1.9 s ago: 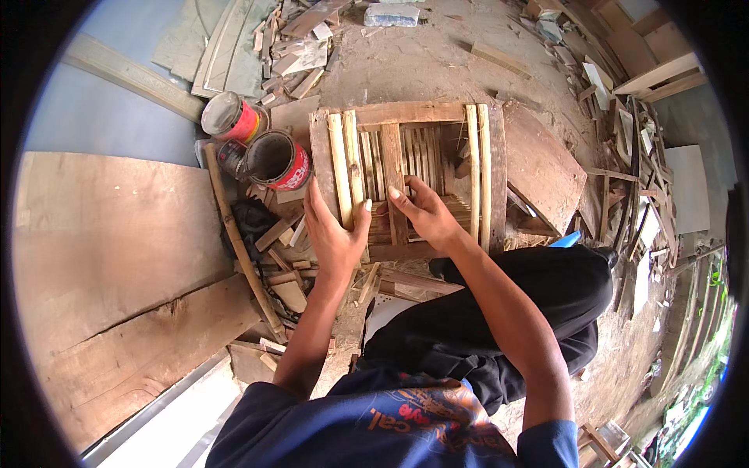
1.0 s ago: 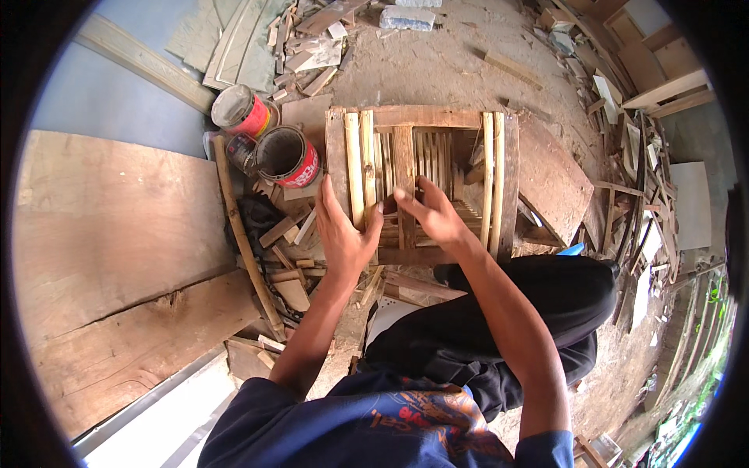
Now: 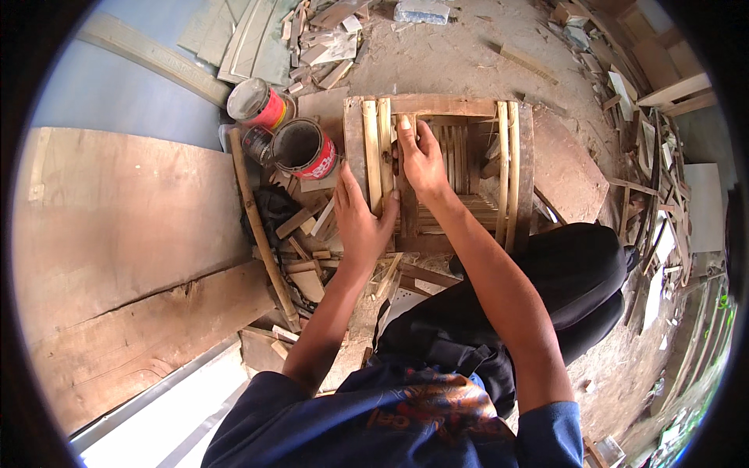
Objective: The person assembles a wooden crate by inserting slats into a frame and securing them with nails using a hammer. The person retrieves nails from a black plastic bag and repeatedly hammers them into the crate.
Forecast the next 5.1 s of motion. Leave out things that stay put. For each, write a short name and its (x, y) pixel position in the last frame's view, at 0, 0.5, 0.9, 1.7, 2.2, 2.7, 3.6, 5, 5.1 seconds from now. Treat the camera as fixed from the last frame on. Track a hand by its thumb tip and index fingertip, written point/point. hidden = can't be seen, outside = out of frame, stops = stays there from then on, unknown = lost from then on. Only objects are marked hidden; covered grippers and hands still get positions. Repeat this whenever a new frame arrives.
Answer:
slatted wooden crate: (438, 173) (439, 174) (437, 174) (440, 163) (439, 129) (435, 128) (428, 128) (424, 108) (424, 115)
flat brown wooden slat: (407, 178) (408, 179) (406, 178) (402, 154) (398, 120) stops
left hand: (392, 194)/(344, 163) (394, 196)/(345, 165) (393, 197)/(345, 165) (400, 186)/(344, 152) (412, 141)/(343, 110) (411, 142)/(339, 114) (388, 66)/(361, 50) (391, 111)/(371, 128) (398, 135)/(380, 150)
right hand: (399, 121)/(403, 124) (402, 124)/(401, 126) (399, 126)/(400, 130) (414, 134)/(395, 165) (511, 90)/(527, 79) (467, 124)/(506, 118) (481, 111)/(503, 118) (511, 111)/(518, 112) (511, 117)/(518, 117)

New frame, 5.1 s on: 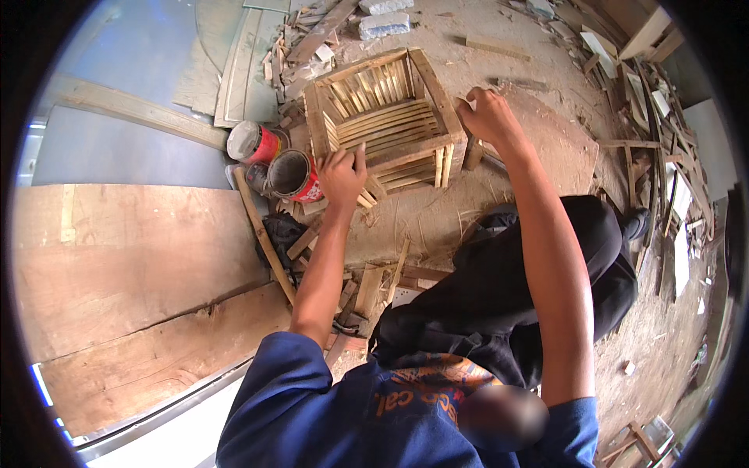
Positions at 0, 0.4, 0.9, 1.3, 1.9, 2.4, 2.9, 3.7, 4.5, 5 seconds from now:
slatted wooden crate: (384, 123) (377, 127) (379, 135) (373, 154) (373, 158) (375, 153) (371, 150) (364, 152) (363, 147) (364, 144)
flat brown wooden slat: (373, 185) (377, 196) (369, 198) (376, 228) (380, 222) (379, 221) (375, 219) (370, 219) stops
left hand: (364, 147)/(353, 164) (379, 196)/(367, 166) (370, 199)/(363, 181) (365, 212)/(360, 192) (366, 207)/(362, 192) (370, 207)/(361, 194) (369, 208)/(361, 186) (365, 206)/(356, 190) (364, 204)/(355, 187) (367, 204)/(357, 182)
right hand: (460, 102)/(472, 100) (449, 120)/(461, 114) (413, 215)/(417, 219) (390, 210)/(377, 214) (387, 202)/(379, 208) (389, 203)/(379, 209) (381, 207)/(374, 211) (380, 204)/(371, 207) (380, 196)/(371, 201) (381, 194)/(374, 200)

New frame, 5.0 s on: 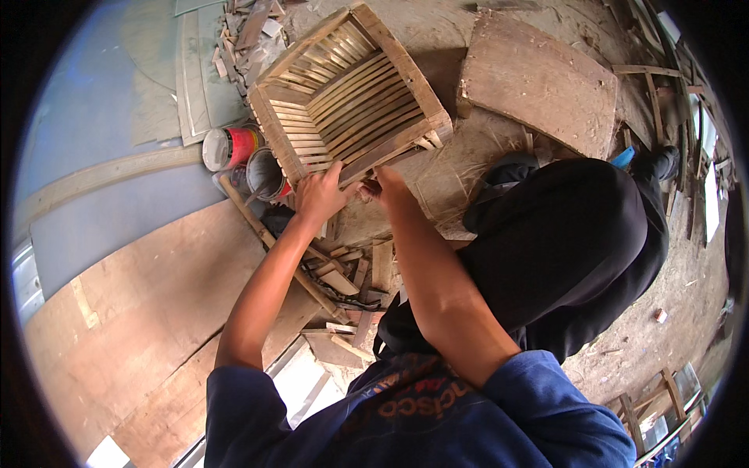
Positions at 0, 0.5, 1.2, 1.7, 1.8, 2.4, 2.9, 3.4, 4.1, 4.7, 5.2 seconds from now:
slatted wooden crate: (349, 105) (339, 111) (492, 215) stops
flat brown wooden slat: (367, 187) (371, 170) (356, 187) hidden hidden hidden hidden hidden hidden hidden hidden
black plastic bag: hidden hidden hidden hidden hidden (530, 363) (530, 363) (525, 354) (523, 350) (529, 352) (529, 353)
left hand: (355, 186)/(338, 164) (357, 182)/(341, 160) (360, 137)/(346, 108) (718, 218)/(722, 191) (681, 238)/(691, 224) (623, 348)/(622, 344) (618, 322)/(615, 318) (607, 327)/(603, 319) (602, 329)/(599, 320) (598, 331)/(596, 322) (594, 336)/(593, 327)
right hand: (374, 162)/(368, 171) (374, 166)/(385, 168) (710, 229)/(691, 192) (627, 228)/(615, 229) (641, 246)/(631, 245) (558, 335)/(557, 335) (545, 306)/(551, 309) (521, 344)/(518, 352) (522, 337)/(524, 343) (538, 333)/(534, 339) (537, 333)/(538, 337)

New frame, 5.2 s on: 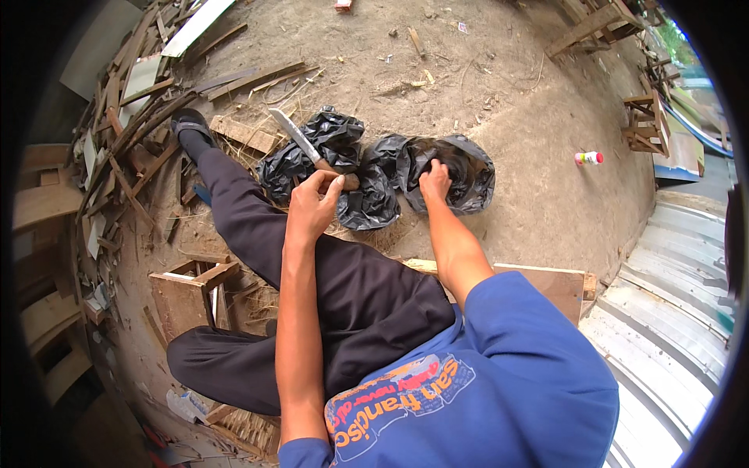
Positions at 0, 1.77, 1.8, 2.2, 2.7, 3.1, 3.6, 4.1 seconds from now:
black plastic bag: (449, 174) (225, 213) (232, 220) (247, 238) (263, 225) stops
left hand: (341, 178)/(338, 178) (224, 235)/(225, 236) (239, 238)/(235, 241) (247, 255)/(237, 271) (272, 249)/(257, 249) stops
right hand: (425, 171)/(431, 165) (246, 217)/(231, 200) (254, 229)/(238, 212) (253, 232)/(245, 227) (273, 229)/(260, 222) (266, 232)/(255, 225) (270, 244)/(257, 235) (264, 241)/(258, 235)

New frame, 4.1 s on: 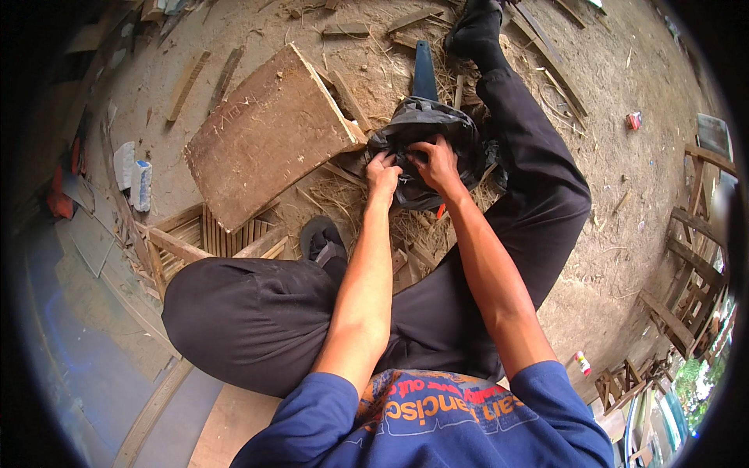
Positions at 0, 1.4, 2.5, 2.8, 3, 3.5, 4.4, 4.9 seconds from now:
black plastic bag: (425, 150) (434, 162) (434, 162) (434, 162) (434, 162) hidden hidden hidden
small metal nail: hidden (350, 147) hidden hidden hidden hidden (174, 464) (224, 347)
claw hammer with wooden handle: hidden (386, 218) (374, 186) (369, 171) (265, 185) (195, 245) (219, 285) (234, 292)
left hand: (402, 169)/(396, 146) (346, 152)/(348, 144) (106, 325)/(117, 305) (104, 345)/(106, 329) (112, 357)/(108, 334) (152, 367)/(148, 353) outside/(168, 458) (225, 344)/(224, 341)
right hand: (410, 158)/(411, 147) (380, 194)/(398, 198) (382, 201)/(375, 191) (348, 162)/(349, 129) (259, 167)/(256, 131) (164, 245)/(169, 227) (195, 298)/(196, 276) (228, 306)/(225, 291)

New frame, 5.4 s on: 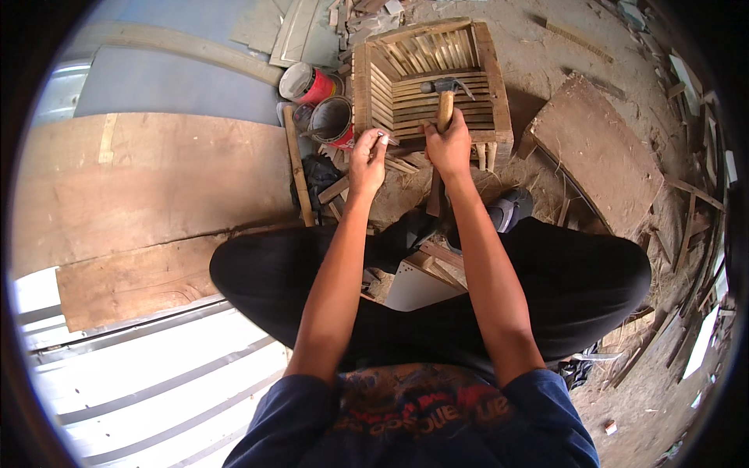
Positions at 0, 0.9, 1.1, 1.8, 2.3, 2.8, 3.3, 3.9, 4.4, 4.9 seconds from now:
slatted wooden crate: (429, 94) (437, 93) (435, 93) (438, 92) (439, 95) (440, 95) (442, 95) (443, 94) stops
small metal nail: (387, 138) (397, 140) (405, 141) (410, 142) (412, 143) (413, 144) (415, 146) hidden hidden hidden
claw hammer with wooden handle: (442, 135) (453, 141) (440, 128) (412, 146) (423, 148) (420, 153) (420, 164) (446, 194) (447, 187) (446, 185)
left hand: (384, 137)/(386, 137) (396, 139)/(396, 133) (403, 141)/(402, 136) (406, 144)/(407, 138) (406, 147)/(406, 140) (407, 147)/(407, 141) (408, 149)/(407, 142) (403, 145)/(411, 130) (421, 161)/(415, 140) (418, 161)/(415, 141)
right hand: (426, 125)/(437, 120) (436, 118)/(442, 119) (420, 113)/(431, 118) (404, 150)/(413, 132) (413, 154)/(424, 136) (413, 157)/(423, 142) (415, 161)/(425, 153) (429, 177)/(440, 180) stops

